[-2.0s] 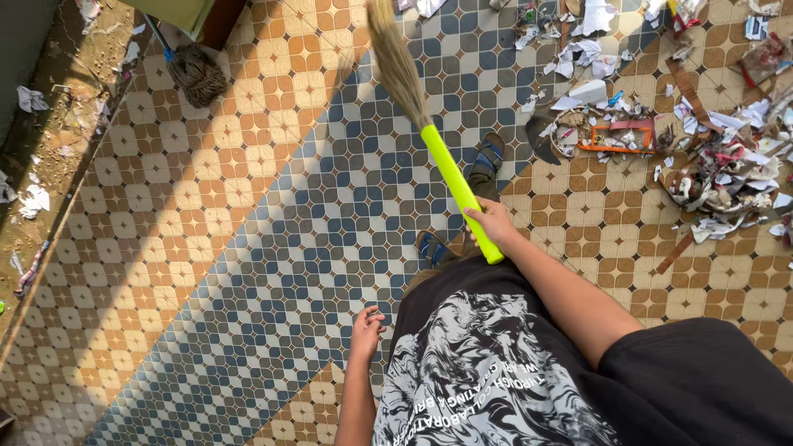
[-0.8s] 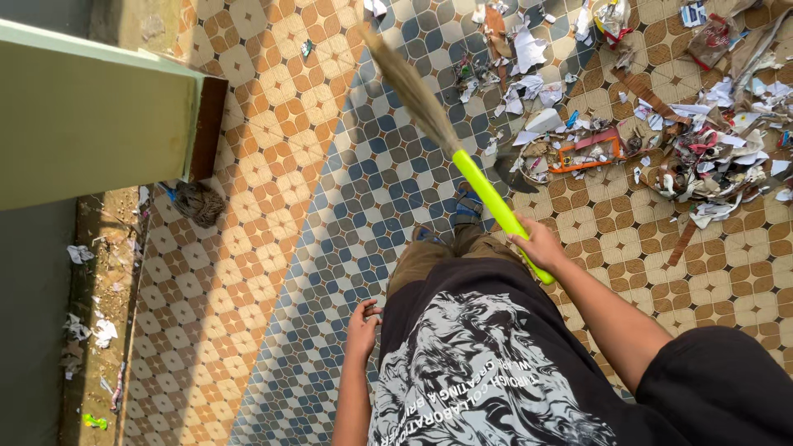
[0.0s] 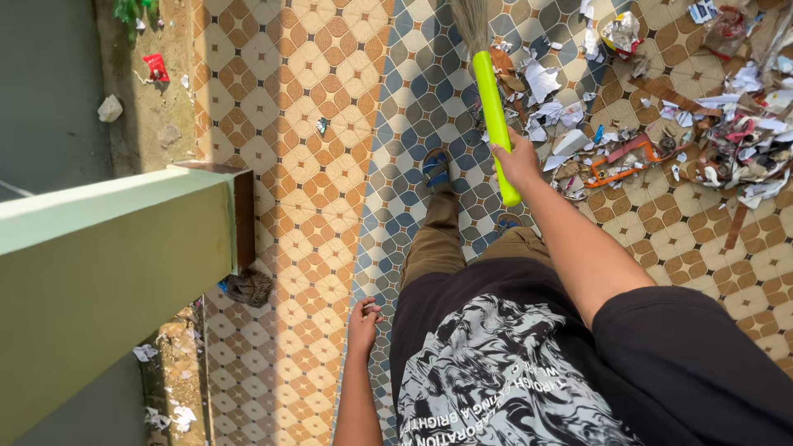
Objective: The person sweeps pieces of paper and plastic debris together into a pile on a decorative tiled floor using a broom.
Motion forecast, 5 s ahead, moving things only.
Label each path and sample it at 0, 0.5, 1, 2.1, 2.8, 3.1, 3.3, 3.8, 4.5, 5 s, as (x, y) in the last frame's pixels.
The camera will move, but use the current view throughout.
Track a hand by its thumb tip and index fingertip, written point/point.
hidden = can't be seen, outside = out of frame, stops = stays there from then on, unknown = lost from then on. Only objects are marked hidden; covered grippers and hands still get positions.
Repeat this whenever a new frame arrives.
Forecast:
grass broom with neon green handle: (483, 64) (520, 227) (574, 99) (511, 281) outside (578, 88) (551, 174) (557, 144) (569, 98) (532, 101)
pile of paper and plastic scraps: (700, 126) (700, 126) (674, 146) (692, 129) (730, 54) outside outside outside outside (744, 60)
orange plastic frame: (621, 161) (621, 161) (621, 161) (621, 161) (621, 161) (621, 161) (621, 161) (621, 161) outside (714, 50)
dark grey plastic piece: (549, 200) (549, 200) (549, 200) (549, 200) (643, 53) (670, 28) (670, 28) (670, 28) hidden hidden
left hand: (373, 313)/(374, 299) (377, 216)/(383, 207) (394, 224)/(399, 214) (478, 285)/(478, 264) (521, 48)/(523, 15) (486, 102)/(511, 69) (489, 161)/(508, 150) (514, 152)/(512, 140) (490, 106)/(513, 77) (484, 121)/(483, 100)
right hand: (492, 150)/(497, 134) (539, 316)/(556, 293) (538, 161)/(544, 161) (447, 325)/(461, 316) (455, 269)/(457, 266) (456, 254)/(455, 253) (458, 245)/(459, 246) (452, 254)/(457, 255) (444, 259)/(445, 259) (455, 252)/(454, 253)

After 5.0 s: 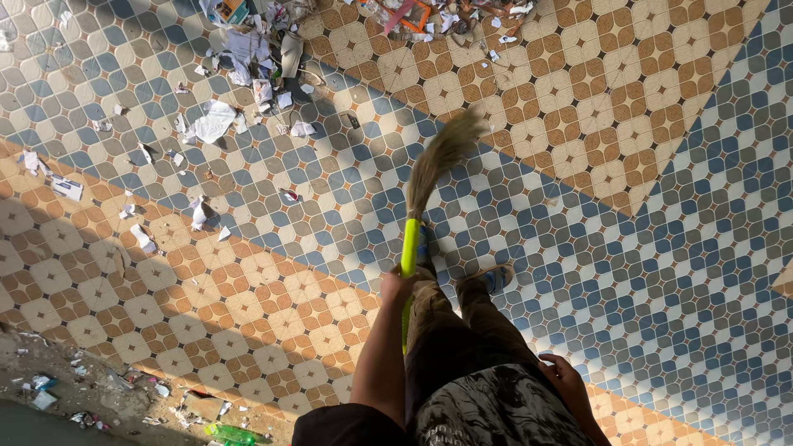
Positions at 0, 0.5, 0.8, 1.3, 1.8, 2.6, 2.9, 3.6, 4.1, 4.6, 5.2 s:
grass broom with neon green handle: (413, 223) (366, 175) (553, 164) (613, 171) (451, 75) (666, 129) (637, 59) outside (640, 45) outside outside
pile of paper and plastic scraps: (421, 17) (421, 17) (421, 17) (421, 17) outside outside outside outside outside outside outside
orange plastic frame: (404, 14) (404, 14) (404, 14) (404, 14) (404, 14) (404, 14) (404, 14) outside outside outside outside
left hand: (420, 274)/(401, 263) (384, 250)/(363, 232) (527, 252)/(510, 220) (382, 286)/(365, 284) (415, 322)/(400, 321) (410, 236)/(400, 232) (379, 190)/(370, 186) (337, 132)/(333, 133) (351, 67)/(345, 65) (332, 83)/(324, 81) (357, 45)/(356, 43)
right hand: (536, 358)/(535, 348) (534, 322)/(535, 326) (545, 231)/(535, 222) (589, 180)/(593, 187) (451, 114)/(459, 99) (661, 185)/(670, 181) (624, 108)/(645, 98) outside (652, 108)/(666, 63) (469, 8)/outside (635, 37)/(643, 50)

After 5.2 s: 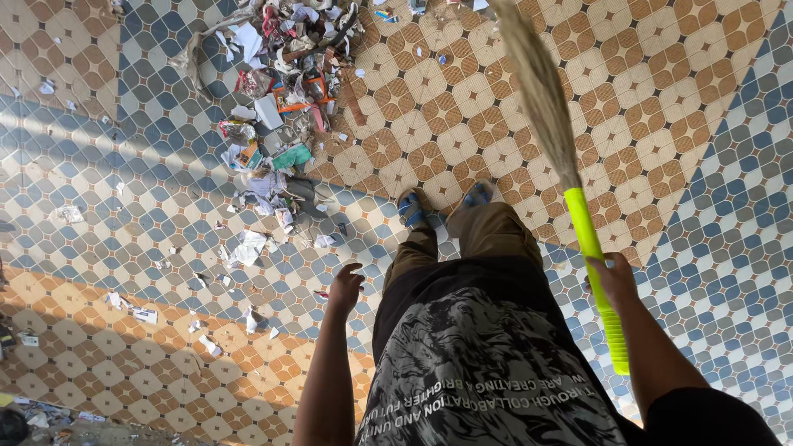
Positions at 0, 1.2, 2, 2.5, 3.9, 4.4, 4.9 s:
grass broom with neon green handle: (574, 193) (541, 50) (473, 1) outside (550, 13) outside outside
pile of paper and plastic scraps: (287, 81) (321, 13) (319, 2) (293, 9) (293, 9) outside outside
left hand: (361, 278)/(359, 266) (440, 276)/(430, 268) (454, 255)/(441, 250) (404, 147)/(395, 142) (356, 98)/(350, 94) (346, 101)/(344, 100) (372, 35)/(364, 33)
right hand: (583, 257)/(595, 255) (593, 114)/(592, 84) (523, 60)/(526, 59) (641, 51)/(653, 38) (588, 64)/(588, 35) outside outside

